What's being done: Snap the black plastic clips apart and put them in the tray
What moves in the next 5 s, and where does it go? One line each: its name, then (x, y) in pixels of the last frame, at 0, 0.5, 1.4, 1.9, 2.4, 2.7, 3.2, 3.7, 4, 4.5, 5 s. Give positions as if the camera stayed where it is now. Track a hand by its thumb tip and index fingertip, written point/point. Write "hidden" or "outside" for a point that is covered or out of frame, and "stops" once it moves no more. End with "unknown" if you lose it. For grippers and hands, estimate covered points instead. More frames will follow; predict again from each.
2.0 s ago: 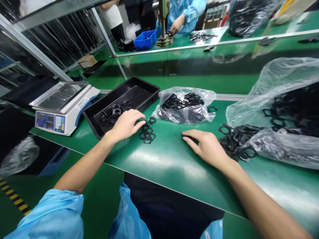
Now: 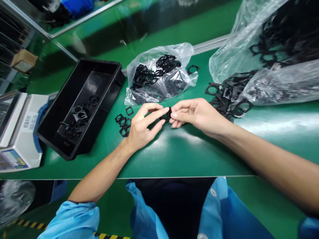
left hand: (163, 119)/(170, 109) (164, 119)/(168, 108) (160, 114)/(157, 114) (159, 116)/(158, 119) (157, 115)/(160, 115) (157, 114)/(158, 114) (164, 117)/(161, 115) (164, 117)/(164, 115) (166, 120)/(166, 117) (165, 119)/(162, 117) (165, 118)/(163, 112)
right hand: (165, 116)/(172, 116) (166, 117)/(172, 116) (169, 116)/(168, 118) (165, 116)/(171, 119) (166, 109)/(171, 115) (169, 115)/(169, 114) (165, 116)/(169, 115) (163, 119)/(172, 117) (163, 116)/(175, 121) (163, 115)/(175, 121) (162, 115)/(168, 117)

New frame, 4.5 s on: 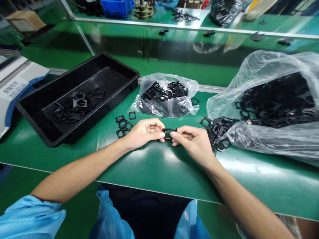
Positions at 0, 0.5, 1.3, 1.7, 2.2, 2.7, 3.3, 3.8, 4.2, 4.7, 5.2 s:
right hand: (169, 132)/(174, 139) (168, 131)/(168, 133) (168, 131)/(167, 134) (169, 131)/(170, 139) (169, 132)/(172, 139) (169, 131)/(172, 139) (169, 132)/(171, 139) (169, 133)/(170, 139) (169, 132)/(170, 139) (167, 133)/(170, 141) (170, 132)/(171, 137)

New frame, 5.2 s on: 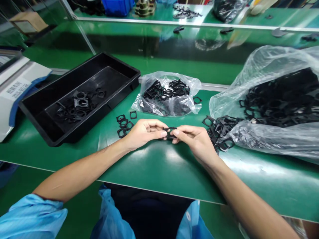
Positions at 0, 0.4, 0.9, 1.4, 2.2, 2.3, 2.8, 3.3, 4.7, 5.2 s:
black plastic clip: (169, 133) (169, 131) (168, 133) (168, 130) (170, 131) (170, 131) (170, 133) (160, 121) hidden hidden
left hand: (169, 134)/(167, 130) (168, 130)/(164, 128) (169, 130)/(165, 129) (165, 130)/(163, 127) (166, 133)/(165, 129) (166, 132)/(167, 128) (168, 132)/(168, 128) (156, 120)/(157, 115) (138, 115)/(138, 115) (162, 124)/(162, 126)
right hand: (171, 132)/(172, 136) (171, 132)/(172, 132) (171, 132)/(173, 130) (168, 140)/(168, 126) (173, 131)/(171, 127) (172, 131)/(172, 127) (172, 134)/(171, 130) (205, 113)/(198, 113) (179, 130)/(170, 127) (178, 131)/(177, 125)

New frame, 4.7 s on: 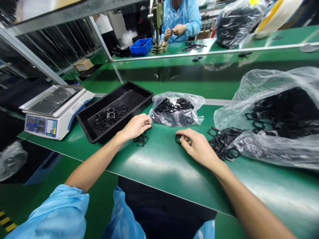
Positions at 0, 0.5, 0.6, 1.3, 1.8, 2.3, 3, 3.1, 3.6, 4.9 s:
black plastic clip: (179, 138) (179, 136) (177, 136) (174, 138) (175, 137) (175, 138) (174, 138) (174, 138) (174, 138) (172, 137)
left hand: (150, 125)/(149, 125) (167, 132)/(167, 133) (167, 133)/(166, 134) (171, 140)/(173, 137) (171, 140)/(174, 140) (169, 139)/(174, 139) (168, 139)/(176, 139) (169, 139)/(176, 139) (169, 139)/(177, 139) (168, 136)/(165, 136)
right hand: (181, 137)/(174, 135) (181, 138)/(180, 134) (178, 137)/(180, 135) (173, 136)/(176, 140) (175, 135)/(177, 141) (175, 135)/(177, 141) (175, 138)/(178, 141) stops

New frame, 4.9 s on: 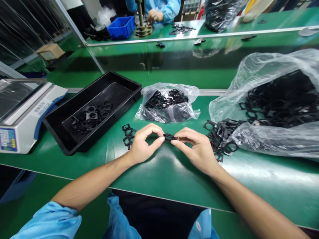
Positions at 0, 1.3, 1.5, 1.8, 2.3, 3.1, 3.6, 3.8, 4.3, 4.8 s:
left hand: (163, 137)/(161, 138) (164, 140)/(168, 140) (163, 136)/(165, 136) (162, 134)/(162, 134) (166, 136)/(165, 135) (169, 140)/(165, 137) (170, 141)/(167, 139) (170, 144)/(168, 141) (169, 141)/(164, 139) (168, 134)/(167, 133)
right hand: (171, 140)/(173, 142) (173, 134)/(176, 144) (174, 137)/(172, 134) (173, 141)/(171, 141) (173, 137)/(174, 139) (170, 139)/(177, 143) (170, 139)/(178, 144) (171, 138)/(179, 143) (172, 136)/(179, 141) (170, 136)/(176, 141)

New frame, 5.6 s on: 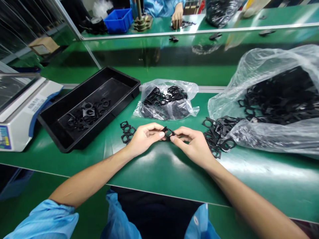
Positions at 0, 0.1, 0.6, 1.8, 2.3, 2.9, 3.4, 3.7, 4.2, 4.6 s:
left hand: (168, 133)/(165, 131) (168, 133)/(165, 131) (168, 136)/(163, 131) (167, 135)/(164, 130) (167, 136)/(166, 131) (167, 140)/(166, 138) (167, 141)/(168, 138) (167, 138)/(166, 137) (170, 141)/(165, 141) (168, 138)/(165, 136)

